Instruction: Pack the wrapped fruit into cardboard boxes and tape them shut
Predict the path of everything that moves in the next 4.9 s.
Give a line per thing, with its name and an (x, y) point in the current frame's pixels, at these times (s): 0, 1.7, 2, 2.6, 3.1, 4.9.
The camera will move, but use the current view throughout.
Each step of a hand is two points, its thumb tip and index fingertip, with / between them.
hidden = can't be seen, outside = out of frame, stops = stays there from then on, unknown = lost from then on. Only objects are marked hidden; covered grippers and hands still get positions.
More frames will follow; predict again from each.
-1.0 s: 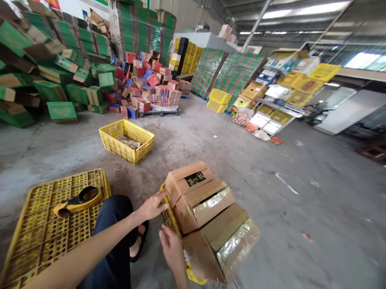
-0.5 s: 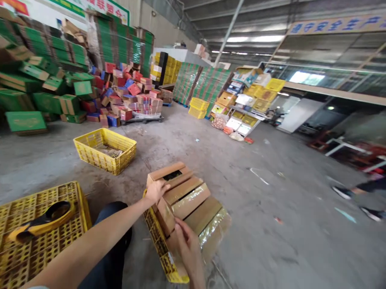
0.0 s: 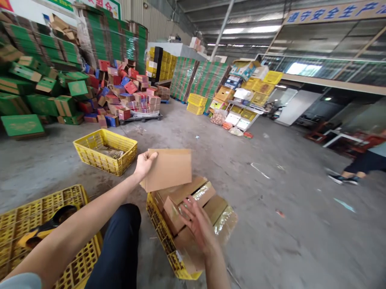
small brown cardboard box: (168, 169) (27, 273) (38, 257) (38, 258) (45, 247) (56, 244)
left hand: (159, 152)/(157, 156) outside outside outside outside (7, 283)/(21, 267)
right hand: (195, 198)/(188, 193) (69, 219)/(56, 237) (70, 209)/(57, 227) (59, 228)/(70, 229) (57, 244)/(37, 248) (18, 217)/(48, 212)

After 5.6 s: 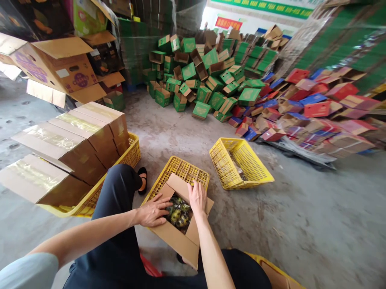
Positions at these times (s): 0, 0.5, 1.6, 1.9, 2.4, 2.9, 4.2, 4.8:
green fruit in dotted plastic wrap: hidden hidden (161, 201) (161, 201) hidden hidden (180, 188) (176, 184)
left hand: (165, 220)/(171, 215) (165, 218)/(169, 216) (158, 223)/(157, 189) (157, 226)/(156, 190) (162, 219)/(168, 197) (167, 216)/(172, 202) (174, 179)/(171, 181) (173, 176)/(170, 178)
right hand: (190, 184)/(193, 182) (184, 225)/(183, 228) (192, 235)/(211, 225) (189, 233)/(207, 224) (182, 220)/(186, 208) (183, 227)/(180, 227) (177, 216)/(178, 205) (189, 223)/(187, 212)

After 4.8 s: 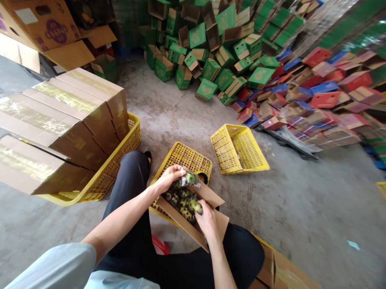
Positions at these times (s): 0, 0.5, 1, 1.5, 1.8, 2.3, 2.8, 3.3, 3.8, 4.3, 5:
green fruit in dotted plastic wrap: (189, 179) (189, 181) (191, 182) (190, 184) (189, 184) (178, 205) (177, 205) (175, 208) hidden hidden hidden
yellow-green fruit in dotted plastic wrap: hidden hidden hidden hidden hidden hidden hidden (207, 221) hidden hidden (184, 213)
left hand: (187, 171)/(182, 172) (188, 173)/(183, 173) (188, 173)/(184, 173) (189, 174)/(184, 175) (188, 174)/(183, 175) (183, 197)/(182, 194) (175, 216)/(187, 200) (177, 207)/(180, 205) (181, 212)/(184, 203) (177, 217)/(179, 207) (179, 206)/(187, 205)
right hand: (197, 212)/(194, 201) (173, 197)/(166, 190) (203, 209)/(195, 207) (176, 197)/(176, 193) (194, 204)/(193, 209) (192, 213)/(189, 209) (189, 219)/(194, 202) (206, 215)/(209, 206) (193, 210)/(197, 203) (190, 219)/(190, 209) (187, 216)/(184, 202)

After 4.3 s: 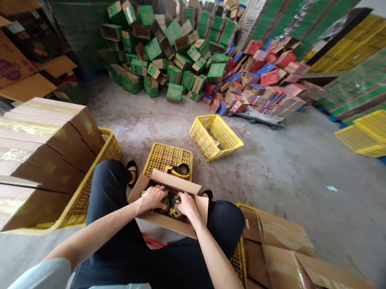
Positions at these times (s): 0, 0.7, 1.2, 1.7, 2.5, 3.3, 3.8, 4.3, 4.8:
small brown cardboard box: (169, 205) (169, 205) (169, 205) (169, 205) (169, 205) (169, 205) (169, 205) (169, 205) (170, 196)
yellow fruit in dotted plastic wrap: (175, 212) (175, 212) (175, 212) (175, 212) (175, 212) (177, 201) (177, 195) (178, 187) (174, 182)
yellow-green fruit in dotted plastic wrap: hidden (171, 201) (179, 199) (172, 201) hidden hidden hidden hidden hidden
left hand: (165, 206)/(165, 198) (163, 195)/(171, 192) (174, 199)/(173, 192) (172, 205)/(172, 196) (165, 201)/(172, 195) (172, 201)/(178, 187) (174, 193)/(174, 184) (176, 186)/(175, 180) (172, 181)/(172, 175)
right hand: (178, 205)/(177, 197) (175, 204)/(171, 193) (182, 201)/(181, 193) (167, 216)/(169, 202) (179, 204)/(175, 197) (177, 195)/(173, 192) (187, 192)/(181, 191) unknown

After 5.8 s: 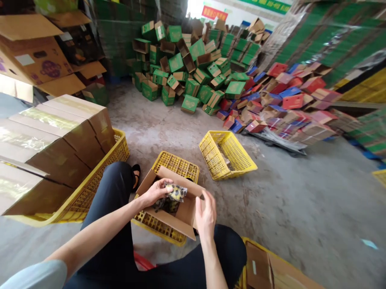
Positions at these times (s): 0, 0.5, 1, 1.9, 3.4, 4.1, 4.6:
left hand: (172, 190)/(172, 183) (173, 196)/(177, 181) (174, 198)/(177, 187) (174, 189)/(176, 189) (170, 181)/(169, 183) stops
right hand: (197, 196)/(200, 189) (190, 198)/(187, 201) (192, 199)/(190, 194) (189, 200)/(187, 201) (158, 177)/(160, 173) (155, 169)/(154, 167) (198, 194)/(199, 189)

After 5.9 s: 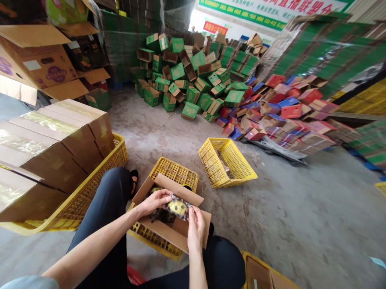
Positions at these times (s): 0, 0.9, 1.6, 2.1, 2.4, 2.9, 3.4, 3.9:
left hand: (172, 198)/(173, 197) (171, 199)/(168, 198) (172, 198)/(175, 196) (173, 204)/(175, 201) (171, 197)/(166, 206) (172, 201)/(173, 205) (173, 203)/(174, 201) (171, 201)/(173, 193)

